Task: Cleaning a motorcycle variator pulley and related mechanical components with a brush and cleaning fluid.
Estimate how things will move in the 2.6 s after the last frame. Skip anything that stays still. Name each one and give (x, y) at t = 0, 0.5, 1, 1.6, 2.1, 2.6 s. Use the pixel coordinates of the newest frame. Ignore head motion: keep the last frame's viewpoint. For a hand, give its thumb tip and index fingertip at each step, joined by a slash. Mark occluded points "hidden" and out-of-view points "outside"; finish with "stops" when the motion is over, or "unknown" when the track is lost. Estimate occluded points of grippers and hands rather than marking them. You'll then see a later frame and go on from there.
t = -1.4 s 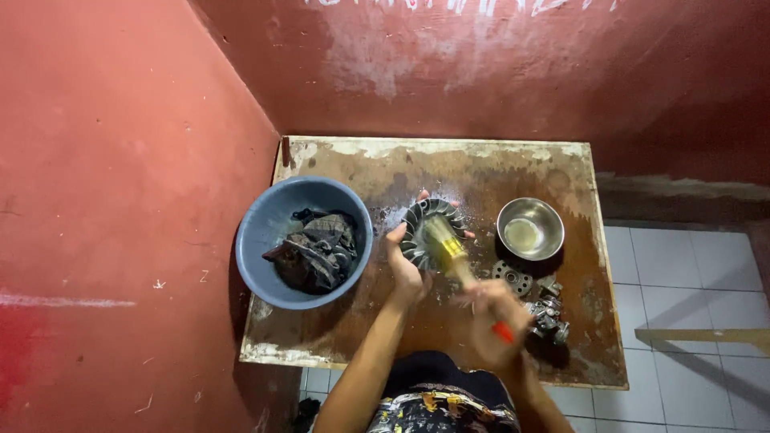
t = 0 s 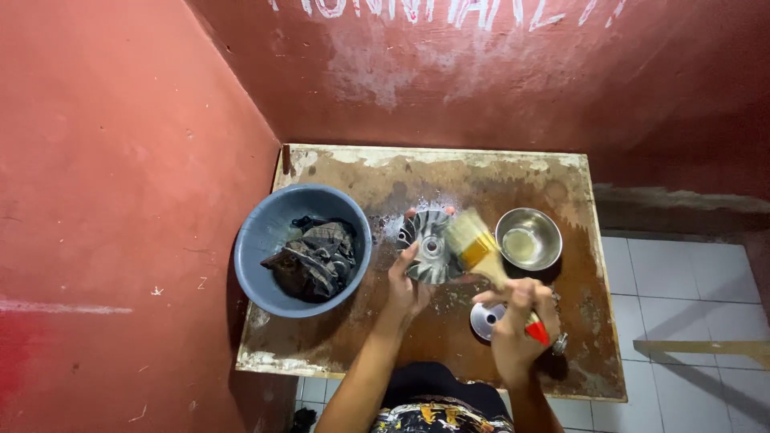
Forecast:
paintbrush with red-tipped wooden handle: (490, 267) (448, 279) (494, 261) (495, 265) (452, 288) (459, 274)
left hand: (405, 239)/(417, 206) (391, 240)/(436, 205) (406, 246)/(420, 202) (407, 248)/(421, 218) (390, 246)/(419, 221) (397, 236)/(426, 216)
right hand: (511, 287)/(499, 295) (490, 292)/(478, 295) (510, 284)/(499, 283) (520, 293)/(499, 297) (501, 298)/(483, 304) (507, 291)/(490, 297)

